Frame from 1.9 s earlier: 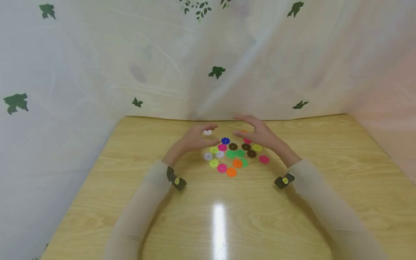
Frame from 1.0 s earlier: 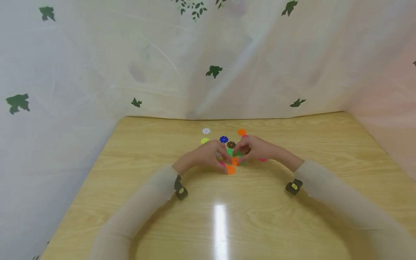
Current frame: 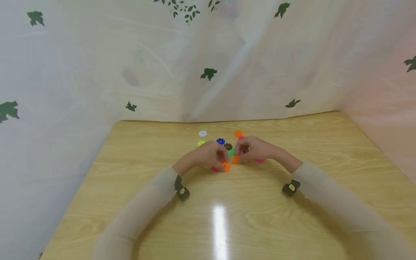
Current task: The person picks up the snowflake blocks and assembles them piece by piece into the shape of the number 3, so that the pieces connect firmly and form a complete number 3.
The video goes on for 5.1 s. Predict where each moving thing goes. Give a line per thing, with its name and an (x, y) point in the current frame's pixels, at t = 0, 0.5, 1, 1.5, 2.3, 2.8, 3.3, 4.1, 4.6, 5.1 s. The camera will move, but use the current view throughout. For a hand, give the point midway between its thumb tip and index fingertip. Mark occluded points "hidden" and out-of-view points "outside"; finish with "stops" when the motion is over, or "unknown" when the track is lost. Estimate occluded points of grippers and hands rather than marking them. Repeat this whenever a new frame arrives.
orange snowflake block: (226, 167) (224, 143) (222, 133) (221, 130) (220, 132) (221, 133) (221, 132) (221, 133) (224, 134) (220, 132)
orange snowflake block: (236, 160) (236, 137) (232, 130) (230, 130) (228, 132) (229, 132) (230, 133) (230, 133) (232, 135) (224, 134)
left hand: (226, 167) (225, 143) (222, 132) (220, 130) (220, 131) (221, 132) (221, 131) (220, 132) (223, 134) (220, 132)
right hand: (239, 159) (237, 137) (234, 130) (233, 131) (231, 134) (232, 134) (231, 134) (229, 135) (233, 137) (241, 152)

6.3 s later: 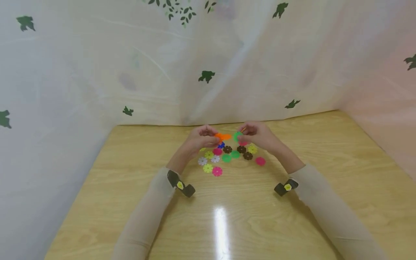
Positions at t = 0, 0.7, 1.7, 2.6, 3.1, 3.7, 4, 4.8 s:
orange snowflake block: (219, 136) (220, 138) (220, 134) (213, 132) (211, 130) (211, 131) (210, 131) (211, 144)
orange snowflake block: (226, 136) (227, 138) (227, 136) (221, 133) (218, 132) (218, 132) (218, 130) (216, 139)
green snowflake block: (237, 137) (235, 136) (234, 135) (228, 133) (225, 131) (225, 131) (224, 128) (221, 132)
pink snowflake block: (261, 161) (261, 161) (261, 161) (261, 161) (259, 160) (238, 130) (235, 130) (230, 134)
left hand: (219, 137) (221, 138) (223, 134) (217, 133) (215, 132) (214, 132) (213, 131) (221, 132)
right hand: (238, 137) (237, 134) (235, 133) (258, 159) (259, 161) (238, 131) (235, 130) (231, 133)

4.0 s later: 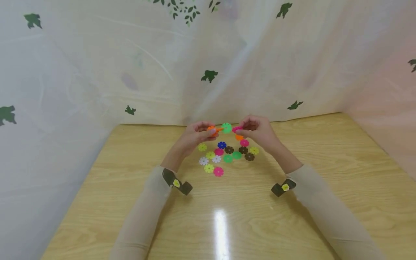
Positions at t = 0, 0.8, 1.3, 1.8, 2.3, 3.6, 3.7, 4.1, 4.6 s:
orange snowflake block: (213, 131) (213, 143) (214, 147) (210, 146) (203, 141) (201, 139) (201, 138) (202, 132) (204, 135)
orange snowflake block: (220, 130) (218, 139) hidden hidden hidden hidden hidden hidden hidden
green snowflake block: (226, 128) (223, 132) (224, 134) (219, 133) (213, 127) (211, 127) (211, 127) (212, 121) (215, 124)
pink snowflake block: (237, 129) (232, 133) (232, 135) (228, 133) (221, 128) (218, 127) (219, 126) (220, 122) (222, 125)
brown snowflake block: (250, 157) (250, 157) (250, 157) (250, 157) (250, 157) (244, 147) (240, 140) (232, 123) (231, 126)
left hand: (216, 131) (224, 132) (224, 135) (221, 133) (214, 127) (212, 125) (213, 124) (214, 120) (216, 121)
right hand: (238, 130) (233, 133) (232, 136) (231, 133) (250, 151) (244, 146) (241, 138) (235, 122) (234, 124)

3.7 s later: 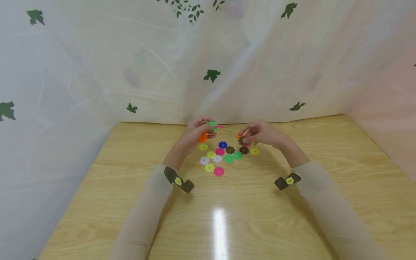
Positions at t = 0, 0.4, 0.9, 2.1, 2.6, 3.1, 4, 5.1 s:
brown snowflake block: (242, 140) (234, 123) (233, 126) (227, 128) (227, 130) (227, 128) (226, 123) (228, 125)
yellow snowflake block: (255, 151) (255, 151) (255, 151) (255, 151) (255, 151) (255, 151) (255, 151) (249, 144)
right hand: (242, 138) (237, 122) (236, 124) (231, 127) (231, 128) (230, 126) (248, 139) (249, 142)

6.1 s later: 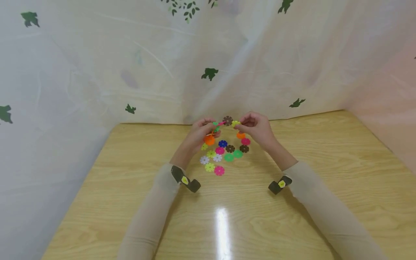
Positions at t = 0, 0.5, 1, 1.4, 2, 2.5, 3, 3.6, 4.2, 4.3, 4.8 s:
orange snowflake block: (209, 140) (211, 142) (213, 148) (213, 153) (212, 152) (211, 151) (210, 151) (209, 151) stops
green snowflake block: (216, 126) (217, 131) (216, 136) (215, 141) (215, 140) (214, 139) (211, 138) stops
pink snowflake block: (222, 123) (222, 125) (221, 129) (221, 132) (221, 137) (221, 136) (217, 135) (215, 135) stops
brown snowflake block: (228, 121) (228, 123) (226, 126) (223, 129) (225, 128) (225, 127) (223, 127) (220, 126) stops
yellow snowflake block: (235, 124) (236, 125) (233, 127) (230, 130) (230, 128) (230, 128) (228, 128) stops
left hand: (218, 124) (220, 124) (225, 123) (225, 127) (226, 126) (225, 126) (223, 125) stops
right hand: (238, 125) (237, 127) (235, 128) (232, 130) (233, 129) (232, 129) (230, 129) (228, 129) (243, 144) (244, 145) (243, 149)

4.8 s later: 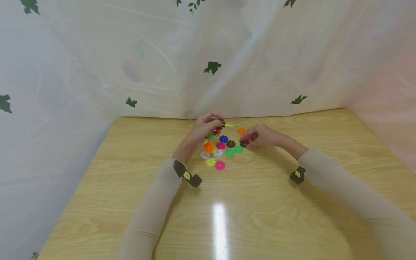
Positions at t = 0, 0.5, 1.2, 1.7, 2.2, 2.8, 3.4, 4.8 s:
brown snowflake block: (244, 144) (244, 144) (246, 144) (237, 122) (235, 122) stops
right hand: (245, 145) (245, 145) (246, 141) (239, 120) (238, 121) (237, 121) (237, 121) (241, 120)

